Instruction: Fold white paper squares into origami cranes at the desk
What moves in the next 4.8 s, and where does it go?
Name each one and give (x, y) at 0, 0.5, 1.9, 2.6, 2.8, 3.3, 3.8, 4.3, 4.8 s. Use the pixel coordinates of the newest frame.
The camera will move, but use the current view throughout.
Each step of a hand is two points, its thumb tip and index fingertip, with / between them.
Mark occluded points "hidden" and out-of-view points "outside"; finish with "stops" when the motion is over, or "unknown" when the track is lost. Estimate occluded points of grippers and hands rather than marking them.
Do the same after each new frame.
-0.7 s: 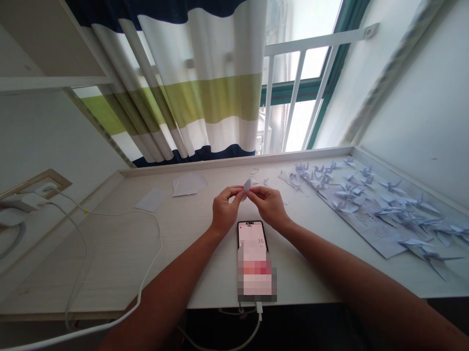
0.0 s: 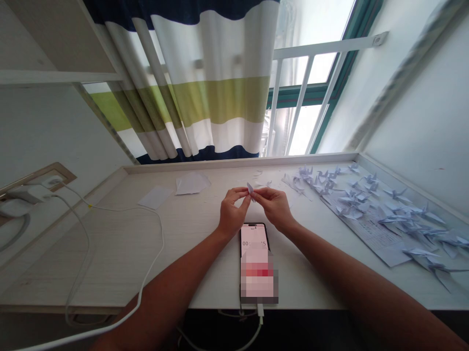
left hand: (250, 195)/(253, 193) (251, 193)/(251, 193) (250, 192)/(242, 191) (256, 195)/(252, 192) (251, 192)/(251, 190) (248, 192)/(244, 189) (250, 192)/(246, 191) (251, 193)/(247, 187) (252, 191)/(249, 193)

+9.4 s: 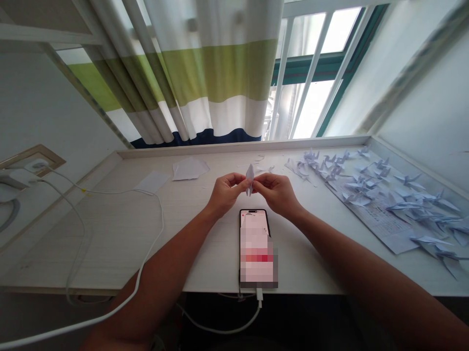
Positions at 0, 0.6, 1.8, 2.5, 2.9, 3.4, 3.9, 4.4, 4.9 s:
left hand: (252, 180)/(249, 181) (257, 183)/(253, 185) (250, 176)/(249, 182) (250, 178)/(254, 181) (256, 187)/(251, 187) (254, 188)/(251, 187) (255, 185)/(251, 184) (252, 179)/(247, 173) (247, 174)/(248, 170)
right hand: (248, 181)/(249, 186) (251, 177)/(253, 183) (245, 191)/(239, 195) (259, 178)/(255, 170) (254, 177)/(255, 187) (254, 179)/(253, 190) (256, 175)/(252, 180) (253, 181)/(253, 183) (257, 183)/(247, 180)

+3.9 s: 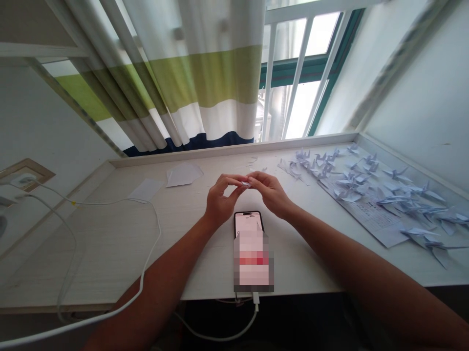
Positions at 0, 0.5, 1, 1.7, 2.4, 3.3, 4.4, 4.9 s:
left hand: (247, 187)/(243, 186) (244, 181)/(238, 176) (239, 177)/(240, 172) (242, 180)/(235, 178) (243, 180)/(239, 178) (244, 181)/(236, 177) (245, 181)/(244, 185) (245, 181)/(246, 183)
right hand: (247, 178)/(245, 182) (245, 183)/(245, 186) (249, 185)/(239, 183) (240, 184)/(241, 182) (240, 185)/(239, 181) (241, 184)/(245, 179) (245, 182)/(242, 183) (244, 177)/(247, 171)

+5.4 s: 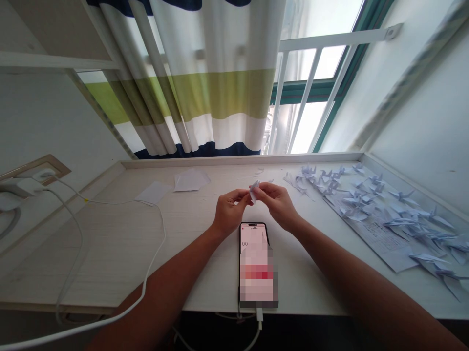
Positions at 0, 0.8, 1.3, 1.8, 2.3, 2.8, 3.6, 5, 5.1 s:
small white folded paper crane: (254, 190) (255, 188) (260, 199) (261, 204) (256, 199) (256, 199) (253, 193) (250, 190) (249, 190)
left hand: (254, 194)/(255, 195) (257, 198)/(256, 196) (259, 205)/(258, 205) (261, 210)/(261, 210) (257, 203)/(252, 203) (258, 204)/(258, 196) (255, 198)/(251, 189) (251, 190)/(252, 191) (249, 189)/(250, 191)
right hand: (253, 190)/(250, 194) (253, 194)/(254, 197) (263, 186)/(261, 194) (262, 195)/(263, 202) (253, 199)/(250, 206) (251, 201)/(249, 207) (256, 194)/(253, 188) (250, 194)/(248, 196) (249, 194)/(247, 197)

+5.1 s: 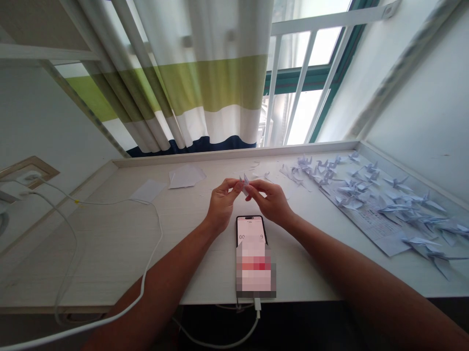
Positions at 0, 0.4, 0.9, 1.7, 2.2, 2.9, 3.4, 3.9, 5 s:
left hand: (244, 182)/(245, 184) (242, 180)/(243, 184) (245, 183)/(246, 182) (243, 186)/(244, 182) (243, 188)/(242, 186) (245, 187)/(238, 180) (238, 181)/(237, 175) (244, 185)/(244, 189) (246, 188)/(246, 191)
right hand: (244, 187)/(242, 191) (242, 191)/(243, 190) (245, 186)/(248, 188) (248, 195)/(249, 197) (247, 190)/(249, 192) (247, 190)/(249, 191) (247, 189)/(250, 191) (244, 193)/(248, 195) (245, 196)/(244, 184)

